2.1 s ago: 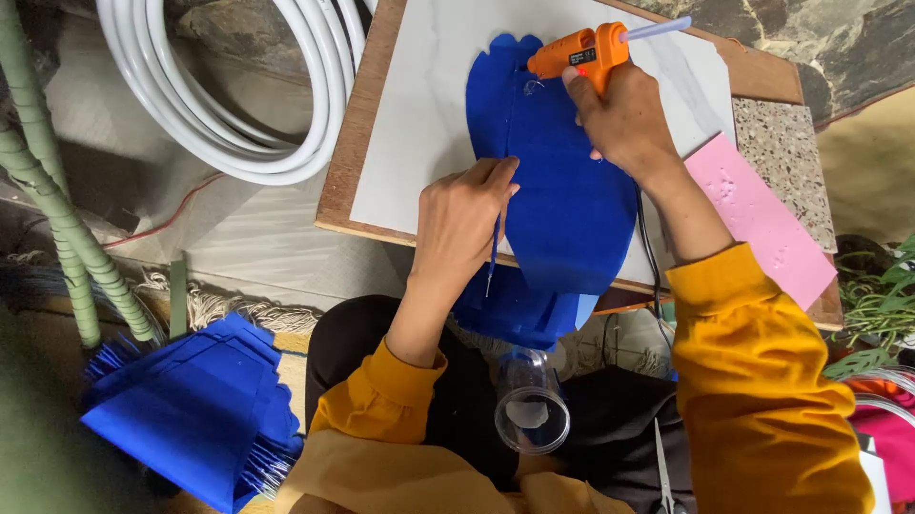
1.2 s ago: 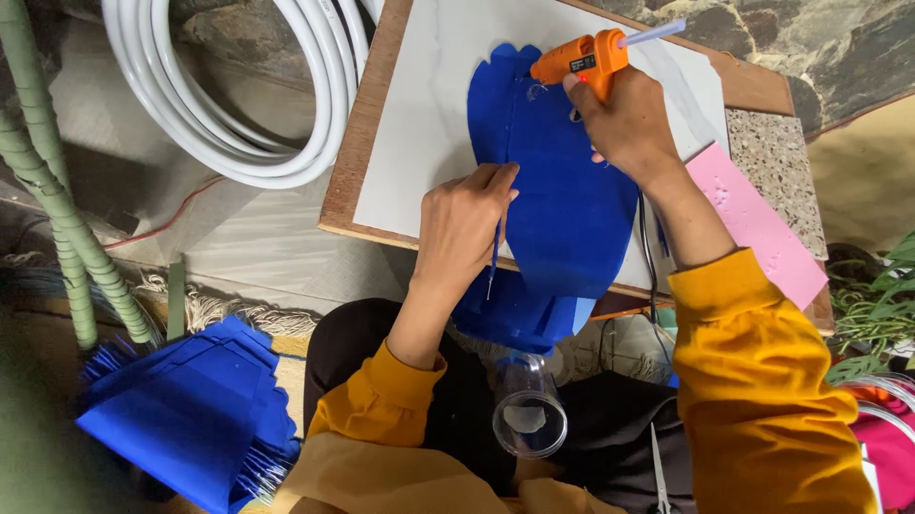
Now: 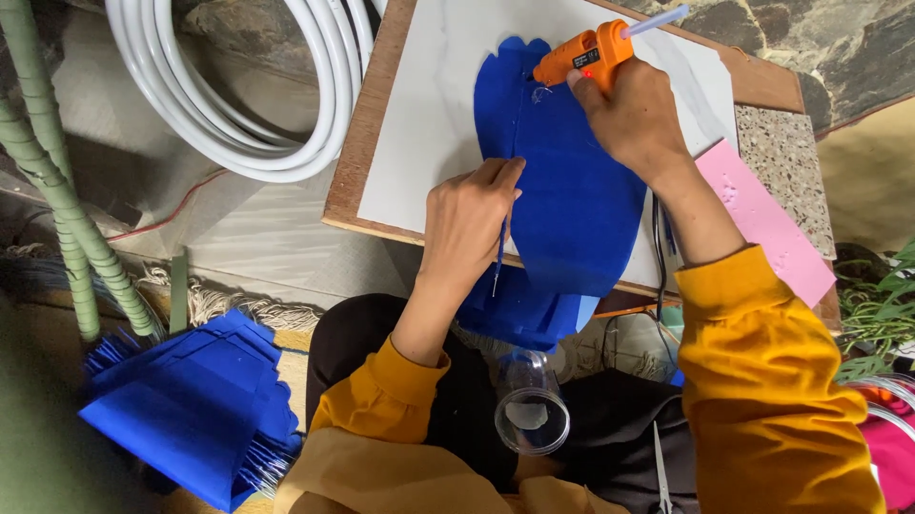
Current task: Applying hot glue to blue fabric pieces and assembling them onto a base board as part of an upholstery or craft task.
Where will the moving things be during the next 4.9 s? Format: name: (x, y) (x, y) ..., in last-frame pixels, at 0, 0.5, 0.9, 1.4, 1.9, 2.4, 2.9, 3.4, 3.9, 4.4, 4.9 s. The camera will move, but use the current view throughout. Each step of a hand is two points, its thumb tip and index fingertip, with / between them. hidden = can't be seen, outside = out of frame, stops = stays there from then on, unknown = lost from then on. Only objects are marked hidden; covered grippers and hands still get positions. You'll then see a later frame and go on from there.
orange hot glue gun: (593, 54) (598, 64) (599, 76) (601, 96) (604, 117) (611, 138) (612, 144) (614, 156) (620, 173) (622, 196) (628, 215)
right hand: (578, 80)/(600, 94) (582, 92)/(606, 110) (584, 104)/(608, 124) (586, 123)/(614, 148) (594, 136)/(618, 169) (597, 157)/(619, 184) (597, 159)/(618, 185) (598, 173)/(625, 184) (601, 193)/(630, 207) (607, 214)/(631, 229) (621, 241)/(644, 257)

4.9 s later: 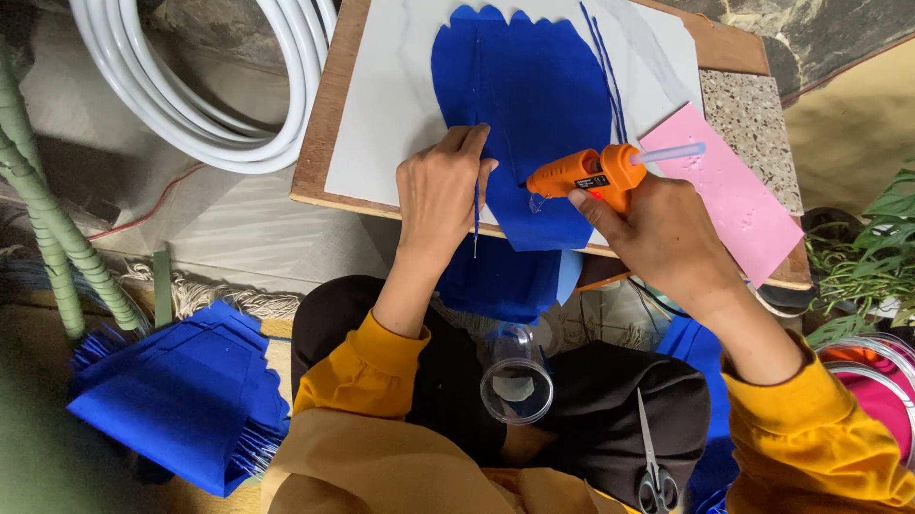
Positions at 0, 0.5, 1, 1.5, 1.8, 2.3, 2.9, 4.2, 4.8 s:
orange hot glue gun: (596, 173) (604, 189) (610, 203) (616, 222) (619, 230) (623, 245) (795, 239) (786, 188) (786, 188)
blue wrapped wire: (476, 206) (478, 202) (480, 199) (478, 198) (477, 198) (477, 197) (471, 194) (536, 149) (521, 112)
left hand: (491, 158)/(487, 128) (489, 156)/(484, 126) (486, 157)/(475, 123) (483, 157)/(472, 123) (484, 155)/(474, 122) (485, 155)/(474, 118) (484, 155)/(474, 122) (519, 144)/(511, 115) (455, 60)/outside
right hand: (590, 198)/(615, 214) (595, 214)/(626, 234) (595, 229)/(642, 251) (604, 248)/(647, 270) (611, 258)/(648, 271) (611, 271)/(641, 277) (777, 254)/(759, 243) (559, 202)/(551, 192) (566, 200)/(574, 187)

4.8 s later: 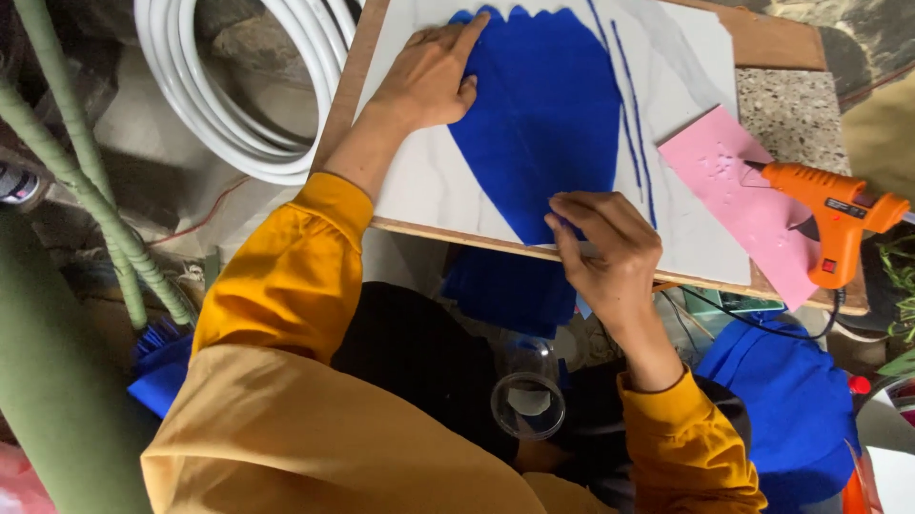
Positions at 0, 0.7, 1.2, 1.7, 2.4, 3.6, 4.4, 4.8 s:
left hand: (460, 77)/(477, 11) (468, 71)/(477, 26) (511, 83)/(475, 20) (511, 90)/(483, 18) (513, 206)/(534, 181) (499, 198)/(534, 184) (451, 62)/(458, 12) (451, 60)/(472, 18)
right hand: (549, 216)/(555, 203) (551, 233)/(560, 215) (542, 241)/(553, 221) (531, 247)/(549, 221) (542, 254)/(558, 231) (534, 245)/(553, 214) (532, 152)/(541, 110) (519, 155)/(517, 124)

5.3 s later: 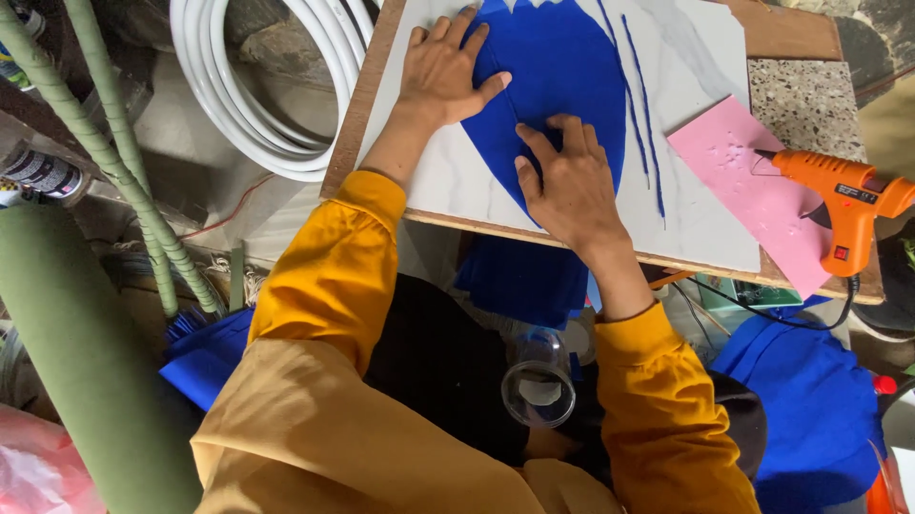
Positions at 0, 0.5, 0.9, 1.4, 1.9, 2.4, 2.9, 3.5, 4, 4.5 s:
left hand: (503, 71)/(479, 21) (461, 51)/outside (468, 56)/(475, 40) (475, 47)/(482, 37) (508, 79)/(480, 40) (438, 32)/(441, 29) (424, 32)/(426, 38) (434, 35)/(438, 23) (497, 74)/(471, 17) (498, 76)/(477, 16)
right hand: (524, 160)/(523, 129) (549, 150)/(547, 118) (532, 147)/(532, 115) (517, 149)/(518, 129) (526, 152)/(520, 126) (553, 132)/(549, 104) (571, 126)/(572, 103) (575, 157)/(562, 141) (554, 198)/(546, 183) (567, 192)/(559, 188)

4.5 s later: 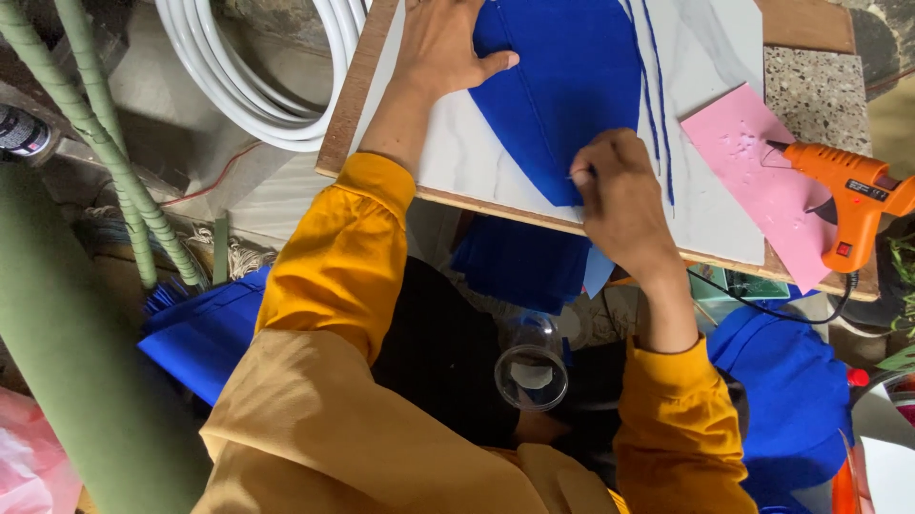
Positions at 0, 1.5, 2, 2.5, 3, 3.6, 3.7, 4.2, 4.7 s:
blue scalloped fabric petal: (558, 77) (549, 91) (540, 119) stops
left hand: (511, 56)/outside (457, 126)/(443, 108) (588, 250)/(596, 225) (620, 291)/(625, 269) (655, 314)/(672, 301) (672, 356)/(685, 339) (661, 349)/(669, 330) (584, 253)/(617, 237) (618, 312)/(670, 287)
right hand: (584, 180)/(576, 175) (605, 389)/(609, 387) (631, 367)/(639, 362) (641, 292)/(648, 285) (665, 309)/(666, 307) (704, 346)/(690, 349) (745, 361)/(734, 366) (691, 331)/(681, 342) (694, 312)/(678, 313)

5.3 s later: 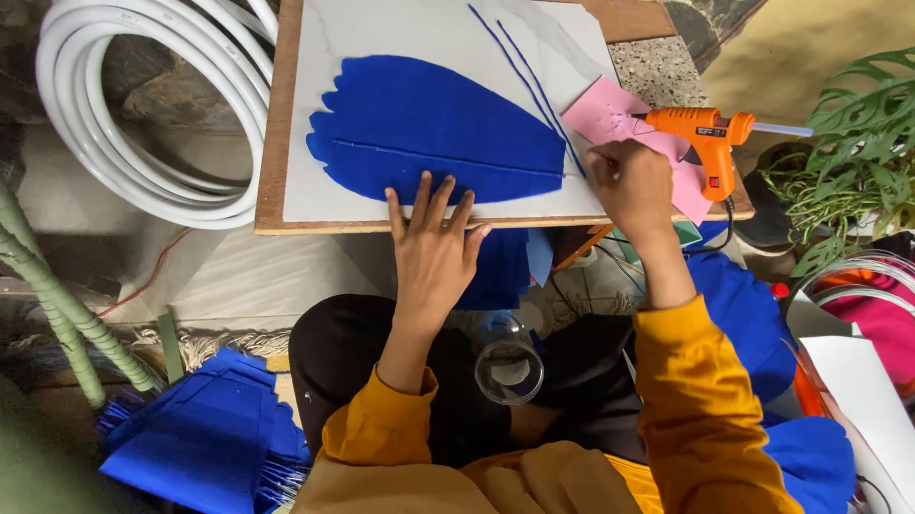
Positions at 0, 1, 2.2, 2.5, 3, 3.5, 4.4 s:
orange hot glue gun: (703, 133) (703, 133) (703, 133) (703, 133) (703, 133) (713, 138) (835, 77)
blue scalloped fabric petal: (429, 131) (407, 137) (435, 148) (459, 162) (459, 162) (438, 141) (451, 158)
blue wrapped wire: (543, 97) (500, 76) (569, 96) (476, 123) (495, 137) (495, 137) (494, 179)
left hand: (489, 220)/(470, 196) (476, 233)/(457, 212) (394, 158)/(340, 93) outside/(642, 465) (633, 421)/(609, 352) (472, 144)/(423, 115) (479, 141)/(496, 112)
right hand: (599, 162)/(592, 154) (535, 113)/(527, 119) (605, 177)/(604, 170) (553, 189)/(556, 186) (600, 190)/(614, 175) (711, 179)/(748, 153) (816, 102)/(794, 101)

